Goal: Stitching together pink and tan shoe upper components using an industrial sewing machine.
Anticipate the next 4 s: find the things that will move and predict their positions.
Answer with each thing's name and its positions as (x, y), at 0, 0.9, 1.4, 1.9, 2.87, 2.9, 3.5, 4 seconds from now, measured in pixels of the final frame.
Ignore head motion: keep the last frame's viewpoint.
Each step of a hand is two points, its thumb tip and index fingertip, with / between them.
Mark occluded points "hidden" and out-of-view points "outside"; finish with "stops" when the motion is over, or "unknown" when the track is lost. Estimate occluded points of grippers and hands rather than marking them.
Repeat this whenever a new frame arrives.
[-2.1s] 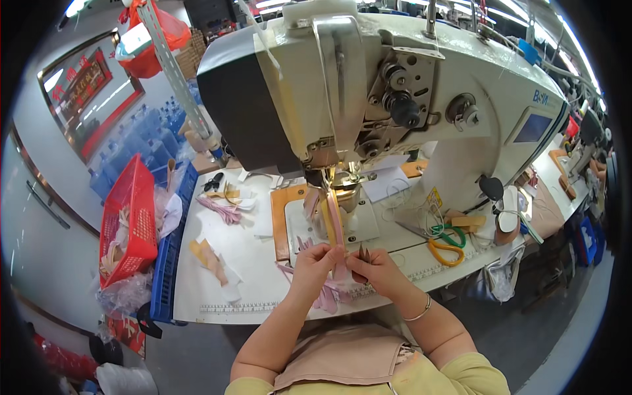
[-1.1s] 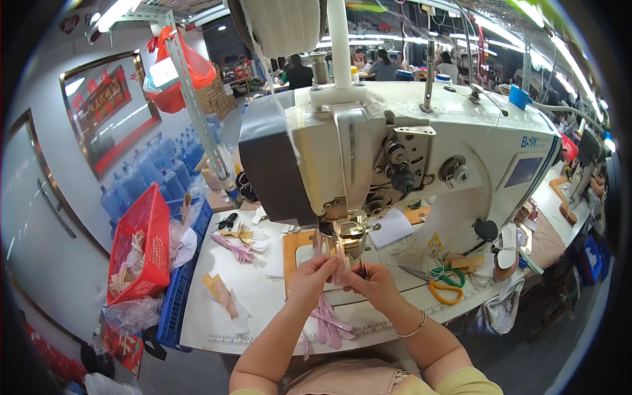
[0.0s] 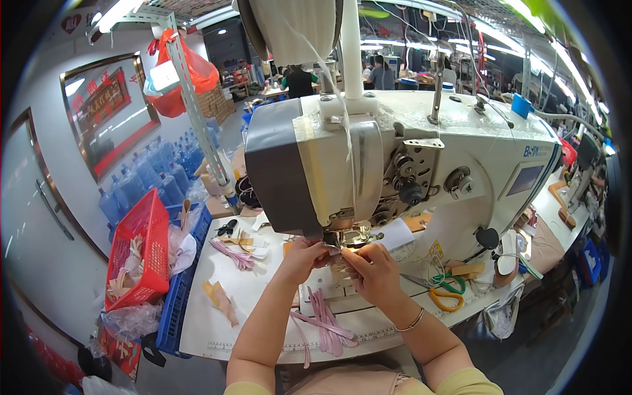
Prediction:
black thread snips: (355, 274) (356, 274) (357, 273) (355, 271) (366, 277) (366, 276) (360, 297) (376, 296)
joined pink and tan strips: (333, 252) (312, 250) (310, 250) (313, 265) (347, 281) (347, 281) (345, 277) (354, 286)
bunch of pink strips: (326, 324) (326, 324) (326, 324) (326, 324) (326, 324) (326, 324) (326, 324) (304, 302)
left hand: (330, 242)/(331, 245) (326, 248)/(327, 253) (324, 246)/(329, 252) (320, 235)/(320, 233) (341, 260)/(338, 269) (341, 260)/(338, 268) (314, 372)/(313, 367) (316, 336)/(319, 312)
right hand: (352, 263)/(346, 252) (355, 263)/(348, 250) (356, 264)/(349, 251) (358, 266)/(349, 249) (350, 279)/(348, 285) (350, 278)/(348, 284) (344, 302)/(343, 299) (361, 303)/(352, 309)

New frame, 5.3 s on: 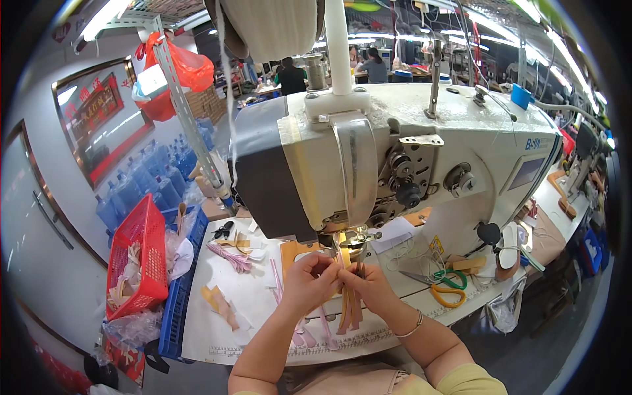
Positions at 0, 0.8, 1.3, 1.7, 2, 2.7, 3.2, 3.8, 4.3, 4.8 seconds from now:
black thread snips: (359, 270) (360, 286) (336, 333) (241, 321) (258, 311) (258, 305) (257, 302) (271, 267) (276, 287) (311, 289)
joined pink and tan strips: (349, 286) (331, 268) stops
stack of tan and white pieces: (222, 307) (222, 307) (221, 307) (225, 302) (231, 302) (239, 311) (240, 309) (213, 314) stops
tan piece with white end: hidden hidden hidden hidden hidden hidden hidden (254, 287) (263, 305) (276, 307)
tan piece with white end: hidden hidden hidden hidden hidden hidden hidden hidden (238, 291) (236, 319)
left hand: (335, 265)/(334, 265) (329, 268)/(323, 246) (214, 294)/(206, 293) (225, 301)/(225, 302) (227, 304)/(228, 304) (240, 310)/(242, 308) (240, 313)/(243, 313) (240, 305)/(217, 291) (230, 288)/(242, 283) (267, 303)/(271, 297)
right hand: (343, 273)/(340, 279) (348, 290)/(346, 282) (323, 338)/(321, 332) (242, 330)/(244, 309) (247, 316)/(249, 310) (247, 306)/(248, 303) (250, 302)/(251, 298) (256, 273)/(258, 274) (262, 286)/(264, 286) (294, 298)/(303, 299)

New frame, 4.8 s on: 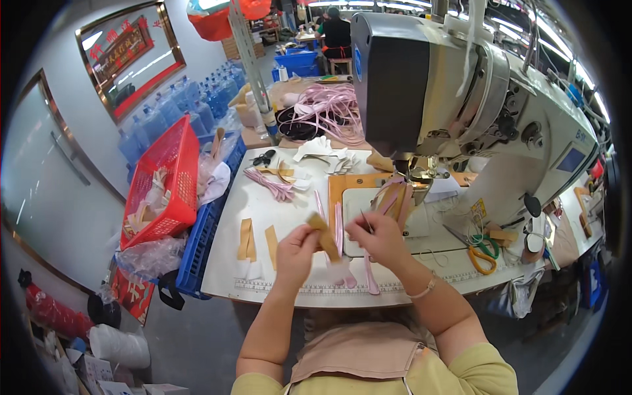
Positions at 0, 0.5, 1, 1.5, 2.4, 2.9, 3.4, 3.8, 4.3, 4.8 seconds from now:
black thread snips: (366, 223) (366, 259) (399, 254) (392, 259) (394, 251) (402, 261) (398, 252) (402, 253) (426, 236) (424, 215)
tan piece with white end: (325, 239) (307, 241) (361, 233) (367, 232) (366, 225) (376, 230) (379, 233) (380, 236) (408, 229) (403, 211)
pink strip: (370, 275) (357, 252) (382, 249) (377, 236) (371, 235) (380, 234) (388, 236) (391, 246) (419, 259) (417, 243)
left hand: (317, 233)/(320, 228) (298, 238)/(298, 227) (355, 233)/(358, 221) (363, 238)/(367, 223) (359, 209)/(362, 206) (371, 225)/(376, 222) (375, 234)/(380, 226) (376, 237)/(384, 231) (401, 220)/(404, 214) (398, 202)/(393, 207)
right hand: (348, 230)/(355, 234) (376, 266)/(376, 256) (379, 267)/(385, 264) (376, 261)/(377, 254) (379, 259)/(375, 261) (385, 256)/(394, 253) (380, 255)/(388, 253) (383, 259)/(389, 256) (408, 237)/(408, 241) (405, 218)/(408, 227)

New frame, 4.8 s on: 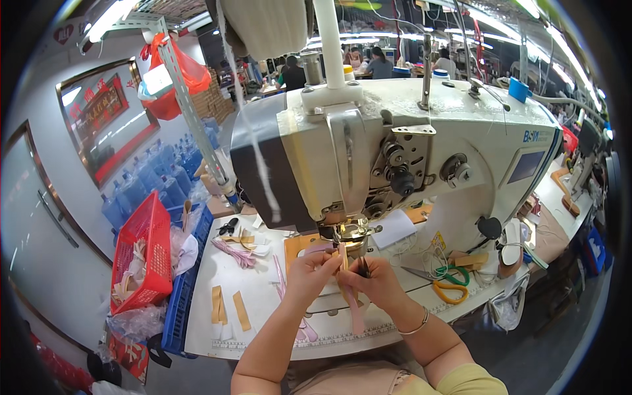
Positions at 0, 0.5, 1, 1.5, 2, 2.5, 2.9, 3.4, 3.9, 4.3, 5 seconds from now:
black thread snips: (364, 269) (366, 266) (365, 268) (363, 260) (364, 260) (372, 298) (370, 307) (373, 307) (364, 272) (361, 257) (353, 265)
tan piece with white end: (345, 267) (346, 265) (344, 262) (343, 262) (345, 265) (348, 269) (343, 267) (343, 268) (345, 258) (345, 253) (336, 249)
pink strip: (353, 299) (356, 297) (357, 297) (352, 293) (351, 291) (344, 275) (347, 273) (347, 276) (340, 264) (337, 258) (332, 247)
left hand: (339, 259)/(337, 263) (342, 261)/(335, 270) (338, 264)/(338, 270) (335, 252)/(338, 261) (337, 253)/(337, 261) (348, 293)/(352, 296) (348, 297)/(351, 296) (347, 289)/(349, 293) (339, 254)/(340, 262) (334, 252)/(332, 260) (326, 243)/(331, 245)
right hand: (344, 275)/(350, 282) (346, 274)/(353, 281) (345, 274)/(353, 280) (342, 267)/(349, 275) (344, 267)/(349, 274) (358, 306)/(357, 310) (357, 312)/(357, 317) (357, 312)/(365, 320) (347, 276)/(348, 282) (344, 258)/(348, 265) (351, 256)/(347, 245)

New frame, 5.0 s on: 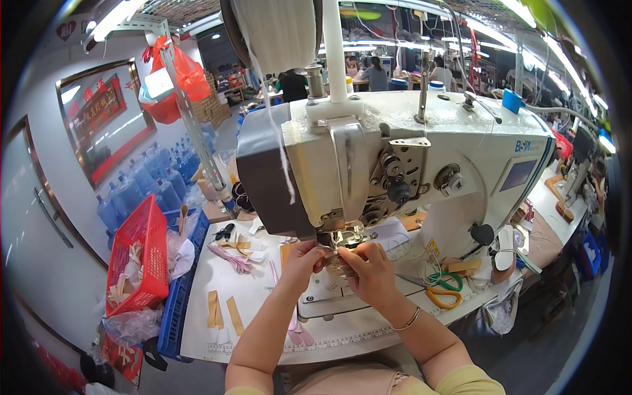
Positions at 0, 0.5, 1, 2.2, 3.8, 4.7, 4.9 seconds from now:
black thread snips: (349, 271) (353, 274) (351, 269) (354, 281) (364, 292) (355, 281) (364, 292)
tan piece with white end: (332, 255) (330, 252) (302, 250) (339, 262) (347, 268) (337, 265) (337, 267)
pink strip: (328, 253) (325, 249) (297, 247) (333, 267) (341, 270) (333, 289) hidden
left hand: (322, 249)/(327, 251) (321, 244)/(323, 252) (321, 249)/(326, 256) (326, 263)/(325, 272) (338, 266)/(338, 269) (334, 259)/(325, 251) (317, 260)/(313, 247)
right hand: (347, 262)/(343, 251) (351, 266)/(347, 253) (353, 263)/(346, 248) (340, 278)/(341, 280) (348, 295)/(341, 297) (339, 285)/(334, 282) (350, 294)/(347, 290)

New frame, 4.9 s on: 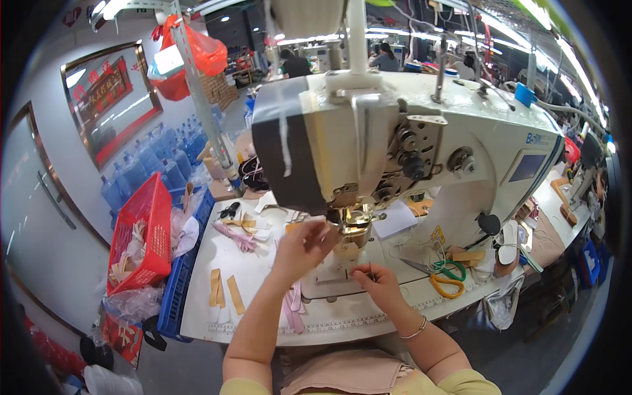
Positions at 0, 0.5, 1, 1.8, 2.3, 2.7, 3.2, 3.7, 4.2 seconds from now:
black thread snips: (370, 275) (323, 302) (297, 286) (350, 295) (360, 298) (362, 301) (369, 279) (371, 242) (370, 241)
tan piece with white end: (236, 296) (232, 295) (229, 295) (316, 290) (333, 289) (332, 289) (352, 289) (353, 257) (349, 254)
pink strip: hidden (296, 278) (293, 280) (329, 289) (335, 280) (335, 282) (355, 299) (355, 281) (353, 279)
left hand: (325, 239)/(322, 226) (262, 271)/(255, 259) (238, 283)/(225, 274) (310, 269)/(324, 261) (323, 272)/(335, 262) (325, 273)/(335, 264) (343, 265)/(354, 260) (344, 231)/(343, 247) (346, 229)/(344, 246)
right hand: (356, 275)/(353, 272) (329, 304)/(329, 302) (308, 290)/(303, 276) (335, 296)/(334, 295) (346, 296)/(347, 298) (345, 302)/(348, 300) (353, 283)/(351, 283) (351, 247)/(354, 256) (352, 245)/(353, 255)

